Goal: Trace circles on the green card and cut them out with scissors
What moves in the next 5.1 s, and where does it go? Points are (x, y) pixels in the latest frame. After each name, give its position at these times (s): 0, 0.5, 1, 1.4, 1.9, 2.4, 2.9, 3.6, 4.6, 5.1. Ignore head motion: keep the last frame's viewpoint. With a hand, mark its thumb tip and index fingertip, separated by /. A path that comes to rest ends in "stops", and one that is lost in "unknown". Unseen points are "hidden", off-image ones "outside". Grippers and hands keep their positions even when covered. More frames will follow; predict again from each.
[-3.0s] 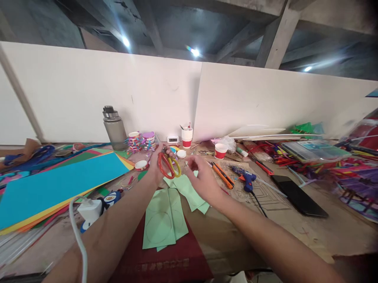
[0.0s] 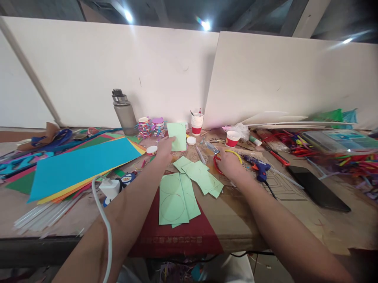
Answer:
red and yellow scissors: (220, 157) (217, 154) (227, 158) (227, 158) (223, 160) (219, 159) (222, 146) (222, 150) (215, 160) (214, 159)
light green card with traced circle: (177, 137) (180, 149) (184, 150) (185, 151) (185, 134) (182, 133) (182, 129) (181, 129) (193, 135) (192, 135)
left hand: (176, 138)/(176, 137) (178, 142)/(177, 141) (181, 153)/(180, 151) (183, 153)/(183, 152) (185, 134)/(182, 135) (187, 142)/(184, 134) (182, 135)/(178, 132) (178, 132)/(176, 128) (190, 139)/(187, 134) (191, 140)/(188, 134)
right hand: (219, 159)/(219, 152) (215, 164)/(218, 157) (220, 192)/(202, 170) (223, 194)/(204, 172) (222, 160)/(224, 152) (223, 161)/(223, 159) (219, 152)/(218, 140) (216, 153)/(214, 141) (204, 159)/(212, 166) (202, 159)/(214, 167)

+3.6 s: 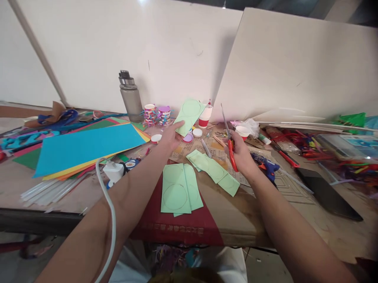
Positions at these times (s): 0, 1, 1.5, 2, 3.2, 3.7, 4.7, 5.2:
red and yellow scissors: (230, 144) (223, 153) (222, 152) (223, 152) (222, 154) (221, 155) (231, 152) (239, 160)
light green card with traced circle: (189, 117) (201, 126) (200, 126) (200, 129) (202, 134) (201, 138) (193, 137) (190, 136)
left hand: (185, 122)/(183, 117) (197, 130)/(195, 124) (198, 130)/(195, 124) (196, 127)/(194, 124) (203, 134)/(198, 132) (200, 136)/(197, 135) unknown
right hand: (224, 146)/(223, 134) (211, 152)/(218, 160) (209, 152)/(220, 161) (207, 153)/(218, 162) (209, 153)/(218, 162) (209, 156)/(217, 164) (229, 154)/(230, 153) (221, 153)/(222, 147)

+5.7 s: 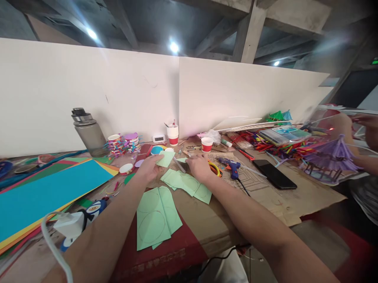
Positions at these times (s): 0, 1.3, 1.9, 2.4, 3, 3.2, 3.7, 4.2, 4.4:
red and yellow scissors: (211, 167) (211, 167) (211, 167) (211, 167) (211, 167) (202, 168) (200, 169) (199, 154) (199, 156)
light green card with traced circle: (166, 159) (173, 173) (158, 200) (179, 158) (165, 155) (153, 151) (157, 153) (155, 151) (161, 151)
light green card square with traced circle: (183, 163) (171, 181) (157, 212) stops
left hand: (165, 156)/(166, 151) (159, 145)/(161, 153) (158, 148)/(160, 156) (160, 142)/(170, 152) (168, 152)/(165, 148) (158, 149)/(154, 143) (161, 151)/(157, 147) (158, 146)/(154, 146) (164, 148)/(162, 145)
right hand: (190, 164)/(188, 166) (175, 173)/(176, 172) (165, 196)/(167, 197) (182, 160)/(184, 164) (197, 152)/(196, 156) (200, 163)/(203, 161) (202, 169)/(204, 164) (200, 157)/(200, 150) (194, 159)/(192, 154)

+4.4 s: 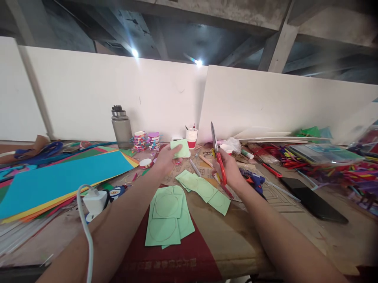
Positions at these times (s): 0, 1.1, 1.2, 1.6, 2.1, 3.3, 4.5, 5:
red and yellow scissors: (219, 158) (206, 169) stops
light green card with traced circle: (180, 149) (187, 152) (187, 152) (187, 152) (188, 153) (188, 155) stops
left hand: (184, 145)/(182, 143) (193, 147)/(189, 147) (193, 147)/(189, 147) (193, 147)/(190, 146) (194, 148)/(192, 148) (195, 153)/(191, 154) (191, 148)/(190, 148) (194, 152)/(193, 152)
right hand: (212, 161)/(210, 156) (196, 165)/(198, 170) (196, 165)/(198, 170) (196, 165)/(200, 171) (197, 166)/(201, 171) (197, 169)/(194, 166) (196, 169)/(199, 172) (195, 168)/(201, 174)

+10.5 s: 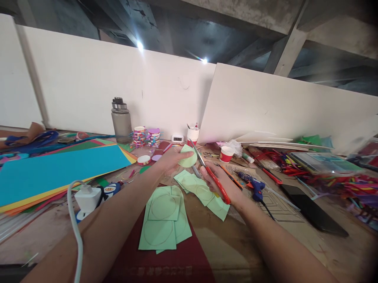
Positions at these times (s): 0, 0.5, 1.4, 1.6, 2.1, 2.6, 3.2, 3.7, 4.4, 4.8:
left hand: (199, 154)/(195, 155) (197, 155)/(193, 156) (195, 158)/(193, 159) (195, 160)/(193, 158) (189, 146)/(191, 144) (196, 150)/(193, 147) (195, 151)/(194, 148) (191, 148)/(191, 146) (195, 149)/(194, 146) (195, 149)/(194, 147)

